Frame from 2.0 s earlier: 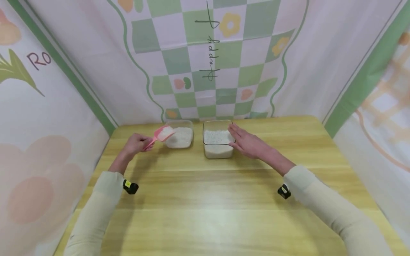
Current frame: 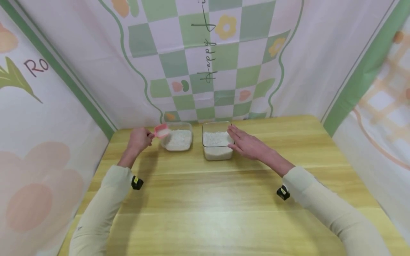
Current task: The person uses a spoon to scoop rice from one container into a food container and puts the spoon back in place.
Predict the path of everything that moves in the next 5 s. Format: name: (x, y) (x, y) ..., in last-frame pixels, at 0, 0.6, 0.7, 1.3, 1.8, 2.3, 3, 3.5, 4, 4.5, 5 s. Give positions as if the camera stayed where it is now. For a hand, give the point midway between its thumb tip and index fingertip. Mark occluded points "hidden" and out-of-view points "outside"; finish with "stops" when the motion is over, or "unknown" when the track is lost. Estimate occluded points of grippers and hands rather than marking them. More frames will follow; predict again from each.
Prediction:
pink plastic scoop: (160, 132) (162, 132) (163, 132) (171, 128) (195, 127) (209, 129) (219, 137) (217, 140) (216, 139) (214, 139) (212, 136)
left hand: (162, 138) (162, 140) (161, 141) (174, 136) (194, 134) (208, 131) (221, 133) (220, 137) (216, 138) (212, 139) (208, 139)

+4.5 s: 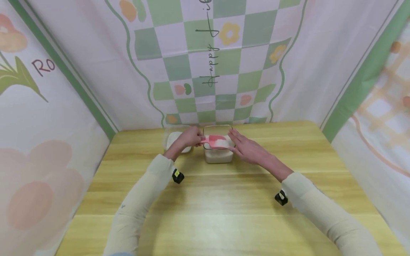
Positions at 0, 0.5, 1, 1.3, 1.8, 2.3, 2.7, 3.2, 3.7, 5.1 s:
pink plastic scoop: (215, 142) (213, 139) (204, 136) (193, 136) (177, 139) (173, 142) (173, 142) (171, 140) (168, 141) (167, 135)
left hand: (212, 141) (209, 142) (199, 142) (190, 143) (175, 145) (171, 146) (171, 146) (170, 144) (166, 145) (167, 139)

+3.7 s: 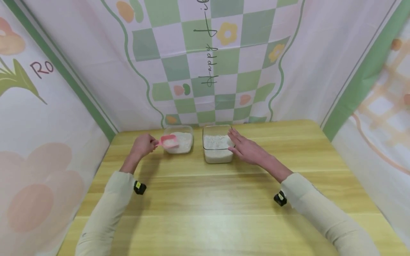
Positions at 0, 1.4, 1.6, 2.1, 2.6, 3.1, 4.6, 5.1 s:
pink plastic scoop: (167, 142) (167, 136) (175, 132) (198, 129) (213, 132) (216, 140) (216, 143) (212, 141)
left hand: (166, 145) (166, 140) (174, 137) (197, 132) (212, 135) (220, 135) (213, 144) (210, 144)

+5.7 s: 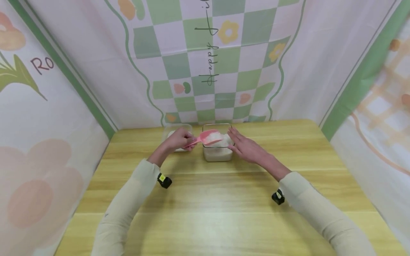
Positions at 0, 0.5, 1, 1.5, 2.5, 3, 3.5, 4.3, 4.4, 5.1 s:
pink plastic scoop: (208, 138) (194, 135) (181, 136) (174, 135) (175, 133) (174, 131) (171, 131) (172, 130) (176, 131) (200, 127)
left hand: (204, 143) (190, 142) (179, 141) (174, 141) (175, 139) (176, 137) (172, 137) (173, 139) (177, 138) (200, 132)

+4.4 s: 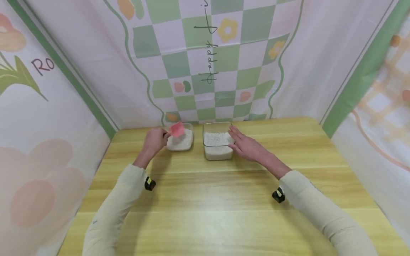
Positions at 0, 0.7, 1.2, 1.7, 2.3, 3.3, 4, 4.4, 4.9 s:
pink plastic scoop: (176, 130) (200, 125) (210, 129) (216, 134) (222, 139) (218, 139) (214, 137) (209, 134) (200, 133)
left hand: (177, 137) (200, 131) (207, 131) (218, 134) (225, 135) (217, 140) (211, 139) (206, 139) (197, 140)

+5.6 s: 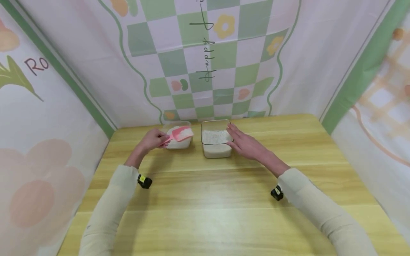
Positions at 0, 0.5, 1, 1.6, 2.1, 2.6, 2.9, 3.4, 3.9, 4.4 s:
pink plastic scoop: (179, 134) (173, 137) (172, 138) (167, 138) (162, 137) (162, 135) (167, 133) (186, 127) (205, 128) (212, 132)
left hand: (178, 140) (172, 141) (170, 141) (165, 140) (160, 139) (160, 138) (167, 137) (186, 134) (204, 132) (215, 133)

